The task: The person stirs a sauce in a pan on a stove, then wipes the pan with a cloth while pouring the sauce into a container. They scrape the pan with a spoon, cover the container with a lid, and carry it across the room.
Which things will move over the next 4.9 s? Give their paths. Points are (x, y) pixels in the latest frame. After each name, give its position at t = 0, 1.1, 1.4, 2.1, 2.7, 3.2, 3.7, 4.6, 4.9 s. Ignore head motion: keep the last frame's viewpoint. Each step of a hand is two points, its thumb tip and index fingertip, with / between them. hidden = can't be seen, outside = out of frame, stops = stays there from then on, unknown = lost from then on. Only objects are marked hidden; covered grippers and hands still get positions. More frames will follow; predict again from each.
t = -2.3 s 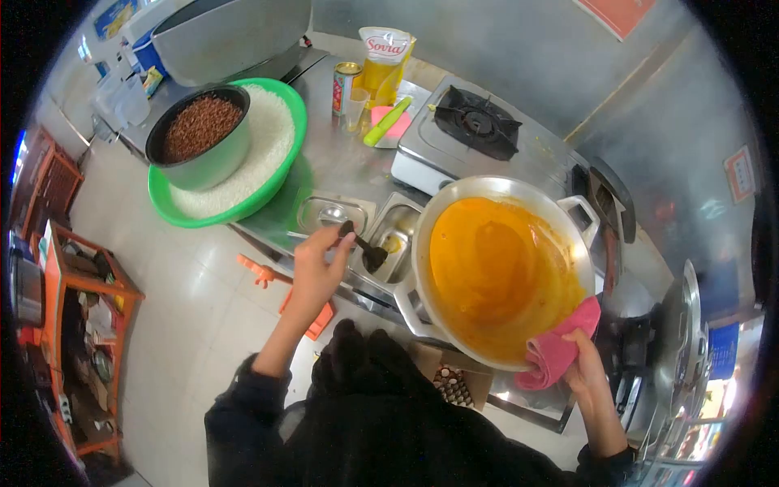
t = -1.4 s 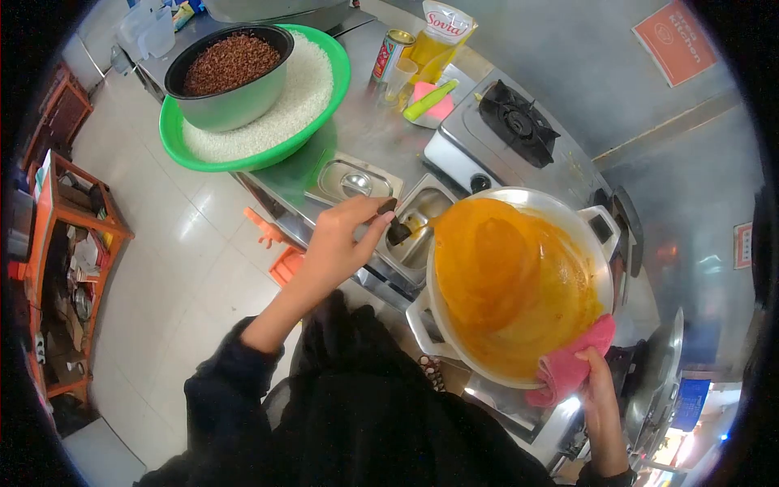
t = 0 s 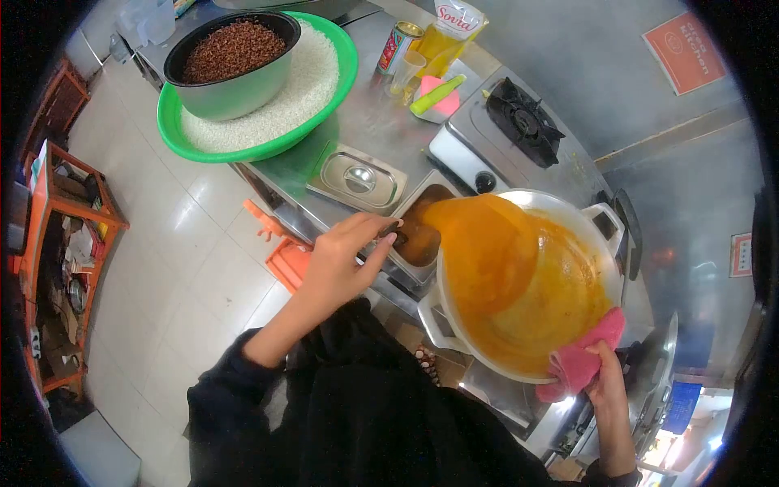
aluminium two-handled wok: (527, 285) (535, 282) (537, 277) (535, 251) (540, 218) (550, 212) (554, 204) (560, 204) (557, 212)
pink cloth: (581, 358) (600, 344) (604, 338) (621, 286) (623, 225) (629, 208) (625, 198) stops
small black ladle spoon: (396, 233) (392, 234) (391, 236) (386, 241) (398, 240) (397, 248) (425, 248) (446, 235) (533, 164)
left hand: (389, 235)/(392, 219) (386, 241)/(391, 224) (385, 241)/(392, 222) (385, 244)/(391, 229) (391, 258)/(395, 244) (390, 255)/(394, 241) (397, 267)/(414, 259) (375, 258)/(389, 253) (445, 171)/(467, 174)
right hand: (592, 344)/(581, 334) (608, 329)/(599, 322) (614, 321)/(604, 312) (626, 266)/(619, 264) (625, 198)/(631, 206) (630, 184)/(636, 191) (630, 177)/(633, 179) (637, 180)/(638, 186) (631, 184)/(634, 187)

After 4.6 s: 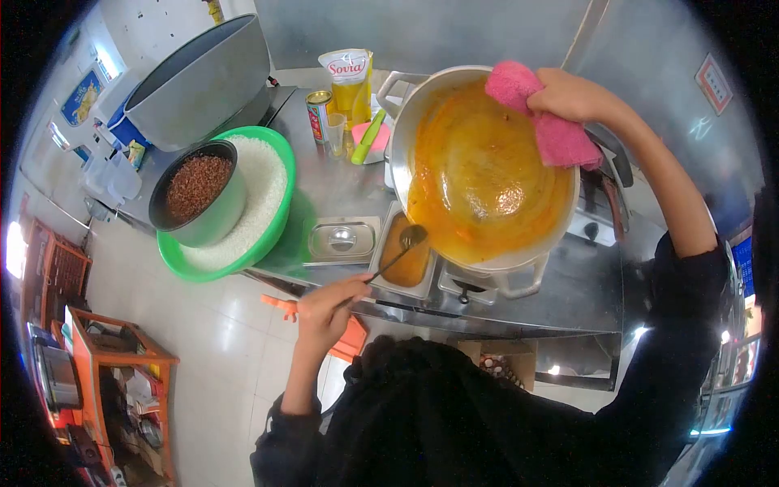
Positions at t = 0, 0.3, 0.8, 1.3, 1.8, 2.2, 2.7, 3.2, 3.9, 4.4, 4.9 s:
aluminium two-handled wok: (484, 169) (486, 177) (484, 195) (489, 192) (492, 193) (501, 191) (500, 190) (504, 191) (510, 191) (504, 190) (500, 190)
pink cloth: (544, 119) (542, 121) (559, 154) (572, 166) (576, 162) (580, 162) (576, 159) (582, 159) (583, 158) (578, 155) (573, 151)
small black ladle spoon: (400, 250) (424, 158) (434, 146) (442, 148) (463, 142) (430, 180) (446, 175) (429, 141) (428, 185) (453, 200) (473, 206)
left hand: (355, 293)/(362, 285) (362, 206)/(375, 199) (377, 179)/(389, 170) (382, 175)/(397, 167) (394, 160)/(420, 160) (360, 207)/(380, 202) (376, 167)/(384, 162) (345, 138)/(384, 124) (349, 161)/(390, 157) (371, 170)/(414, 168) (386, 180)/(432, 171)
right hand: (533, 102)/(544, 104) (531, 109)/(542, 107) (549, 144)/(542, 143) (565, 150)/(551, 140) (566, 146)/(554, 140) (571, 147)/(560, 138) (565, 143)/(561, 144) (571, 143)/(569, 145) (574, 143)/(572, 146) (568, 141)/(567, 145) (563, 138)/(562, 142)

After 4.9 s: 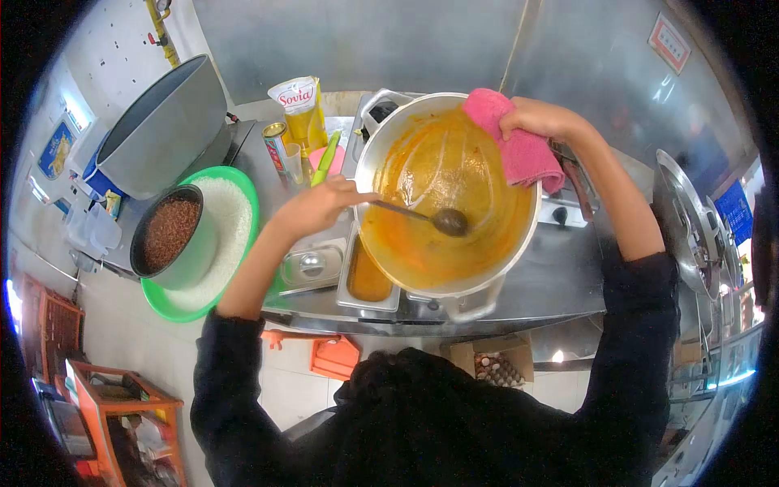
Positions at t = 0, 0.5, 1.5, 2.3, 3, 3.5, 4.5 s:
aluminium two-handled wok: (448, 195) (442, 195) (435, 193) (430, 184) (434, 185) (429, 186) (423, 186)
pink cloth: (516, 142) (510, 141) (500, 138) (496, 135) (495, 132) (492, 133) (483, 129)
small black ladle spoon: (424, 215) (421, 183) (423, 174) (447, 248) (387, 276) (383, 274) (406, 232)
left hand: (336, 204)/(378, 188) (334, 188)/(370, 171) (343, 193)/(374, 171) (370, 318)/(397, 272) (328, 337)/(350, 294) (334, 339)/(349, 296) (348, 304)/(366, 256)
right hand: (503, 131)/(504, 135) (500, 131)/(498, 133) (486, 125)/(489, 129) (486, 123)/(488, 125) (484, 121)/(484, 122) (479, 120)/(481, 123) (470, 117)/(472, 119)

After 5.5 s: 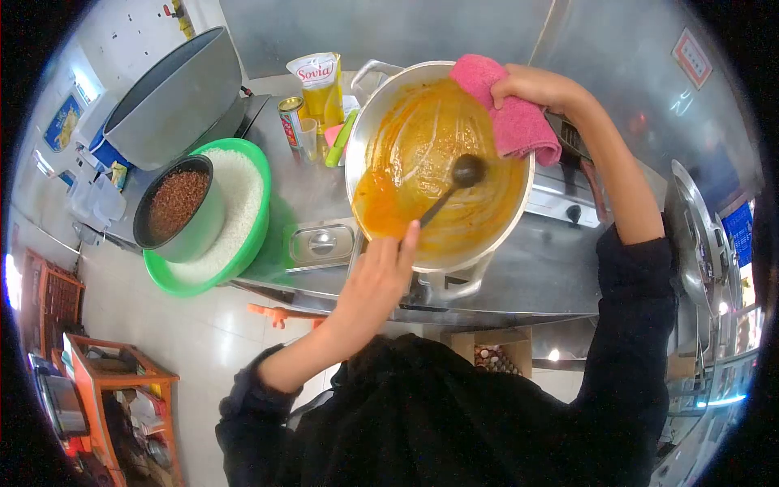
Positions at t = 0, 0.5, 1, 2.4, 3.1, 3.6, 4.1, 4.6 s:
aluminium two-handled wok: (439, 167) (440, 166) (448, 165) (467, 168) (451, 171) (446, 172) (441, 172) (440, 172)
pink cloth: (508, 113) (508, 110) (512, 108) (529, 113) (509, 112) (500, 114) (495, 113) (492, 113)
small black ladle spoon: (449, 191) (402, 180) (428, 164) (390, 175) (376, 194) (371, 201) (366, 241) (403, 260)
left hand: (384, 267)/(408, 220) (362, 256)/(377, 206) (371, 238)/(387, 189) (311, 221)/(346, 185) (299, 234)/(332, 204) (293, 248)/(326, 215) (290, 267)/(323, 243) (338, 308)/(361, 277)
right hand: (495, 99)/(496, 103) (495, 96)/(495, 101) (499, 96)/(502, 101) (518, 100)/(519, 103) (498, 101)/(506, 103) (489, 104)/(497, 102) (481, 99)/(493, 98) (481, 101)/(492, 102)

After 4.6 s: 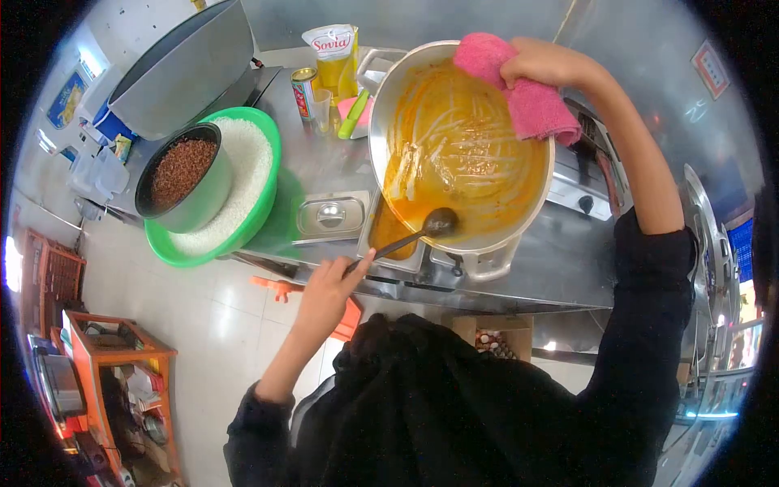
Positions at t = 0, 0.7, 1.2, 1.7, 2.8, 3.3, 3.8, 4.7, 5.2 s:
aluminium two-handled wok: (461, 147) (467, 154) (461, 153) (466, 153) (473, 157) (466, 158) (464, 154) (481, 152) (494, 137)
pink cloth: (519, 93) (522, 98) (515, 96) (519, 98) (527, 102) (518, 102) (517, 98) (539, 101) (578, 101)
small black ladle spoon: (416, 235) (415, 226) (411, 195) (401, 191) (414, 213) (409, 225) (382, 224) (388, 219) (378, 232)
left hand: (346, 282)/(373, 251) (350, 276)/(374, 242) (347, 254)/(372, 216) (342, 257)/(361, 214) (350, 273)/(372, 232) (344, 285)/(362, 245) (335, 284)/(346, 248) (339, 289)/(350, 253) (329, 296)/(340, 259)
right hand: (508, 79)/(518, 81) (510, 83)/(518, 83) (503, 78)/(513, 77) (507, 79)/(516, 79) (512, 87)/(519, 85) (505, 86)/(514, 87) (505, 82)/(514, 83) (529, 83)/(536, 79) (569, 93)/(558, 87)

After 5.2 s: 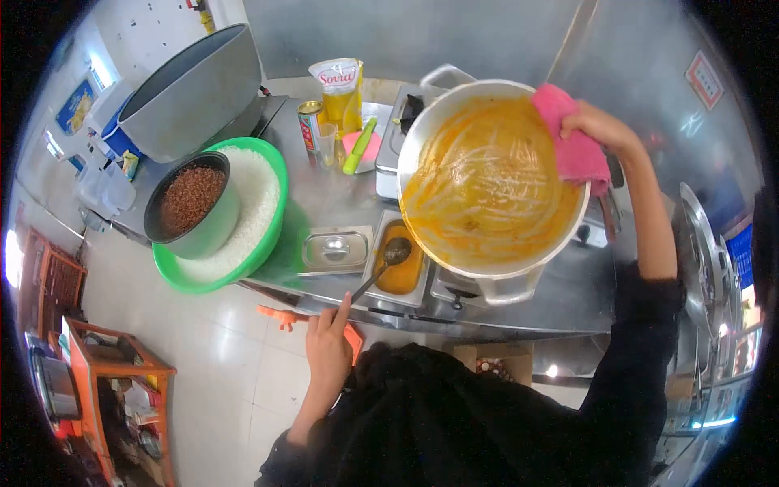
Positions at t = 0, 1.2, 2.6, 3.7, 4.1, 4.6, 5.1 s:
aluminium two-handled wok: (493, 179) (445, 89) stops
pink cloth: (572, 142) (477, 122) (510, 288) stops
small black ladle spoon: (382, 268) (390, 216) (367, 279) (368, 290) (377, 300) stops
rectangular steel lid: (336, 250) (336, 250) (336, 250) (318, 249) (346, 221) (389, 259) (391, 260)
left hand: (335, 328)/(345, 293) (359, 310)/(363, 299) (373, 300)/(376, 298) (382, 313)/(372, 306) (374, 327)/(370, 319) (381, 326)/(373, 313) (380, 321)/(378, 309)
right hand: (564, 130)/(554, 124) (485, 113)/(476, 117) (422, 211)/(419, 210) (325, 247)/(319, 243) (353, 216)/(350, 213) (397, 256)/(394, 248) (398, 261)/(393, 252)

